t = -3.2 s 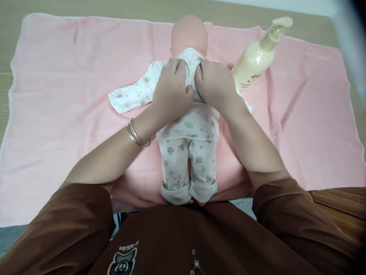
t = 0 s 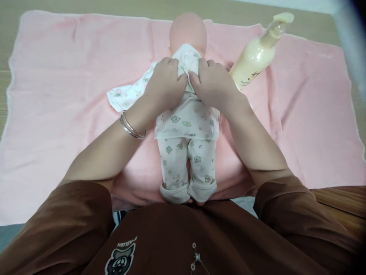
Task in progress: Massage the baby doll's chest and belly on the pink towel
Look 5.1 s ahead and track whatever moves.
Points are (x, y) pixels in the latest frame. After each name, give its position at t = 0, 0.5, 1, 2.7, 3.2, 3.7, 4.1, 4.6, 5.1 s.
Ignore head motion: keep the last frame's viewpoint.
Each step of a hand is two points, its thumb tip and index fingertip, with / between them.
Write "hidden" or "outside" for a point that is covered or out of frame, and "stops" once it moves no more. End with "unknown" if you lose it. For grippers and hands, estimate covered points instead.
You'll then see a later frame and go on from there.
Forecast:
left hand: (178, 76)/(182, 80) (180, 70)/(182, 69) (178, 70)/(177, 65) (176, 66)/(178, 78) (187, 77)/(191, 81) (179, 69)/(181, 74) (180, 73)/(182, 82) (185, 76)/(190, 76) (180, 67)/(185, 75)
right hand: (193, 70)/(199, 72) (192, 68)/(197, 70) (191, 69)/(196, 69) (192, 76)/(194, 77) (194, 67)/(196, 74) (191, 77)/(191, 84) (192, 68)/(196, 54) (194, 65)/(198, 72) (188, 75)/(188, 66)

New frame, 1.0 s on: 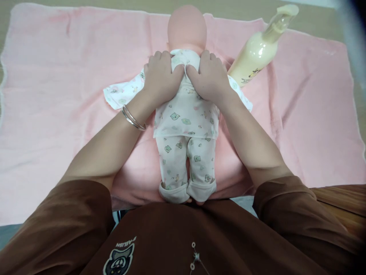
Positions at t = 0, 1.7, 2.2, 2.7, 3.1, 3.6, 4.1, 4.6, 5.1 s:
left hand: (176, 67)/(175, 62) (174, 63)/(176, 75) (186, 74)/(190, 79) (177, 65)/(179, 71) (179, 70)/(181, 80) (183, 73)/(189, 73) (178, 64)/(183, 72) (179, 73)/(179, 79) (177, 65)/(177, 61)
right hand: (190, 65)/(195, 66) (191, 73)/(193, 74) (193, 63)/(195, 71) (190, 74)/(190, 82) (191, 65)/(195, 49) (193, 62)/(197, 69) (187, 72)/(187, 62) (193, 66)/(197, 73) (191, 61)/(198, 67)

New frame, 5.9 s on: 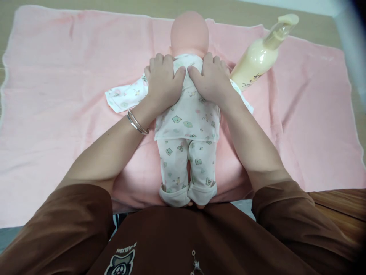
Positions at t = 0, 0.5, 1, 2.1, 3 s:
left hand: (179, 68)/(178, 66) (180, 69)/(177, 70) (178, 71)/(176, 74) unknown
right hand: (192, 66)/(200, 67) (191, 65)/(201, 66) (193, 72)/(196, 83) (198, 70)/(191, 63) (195, 73)/(186, 51)

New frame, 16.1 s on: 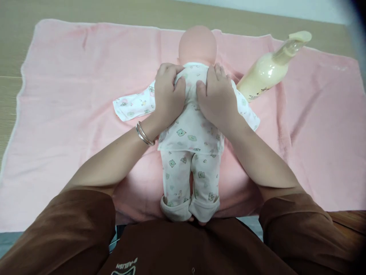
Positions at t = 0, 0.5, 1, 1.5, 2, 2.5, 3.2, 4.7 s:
left hand: (185, 74)/(188, 75) (179, 81)/(187, 77) (177, 79)/(187, 80) (177, 78)/(187, 79) (181, 80)/(188, 77) (190, 82)/(190, 80) (189, 82)/(190, 86) (186, 79)/(186, 91)
right hand: (202, 85)/(208, 68) (195, 85)/(212, 67) (191, 95)/(182, 77) (188, 105)/(184, 82) (197, 84)/(216, 67) (200, 79)/(205, 80) (192, 99)/(200, 83) (200, 87)/(204, 91)

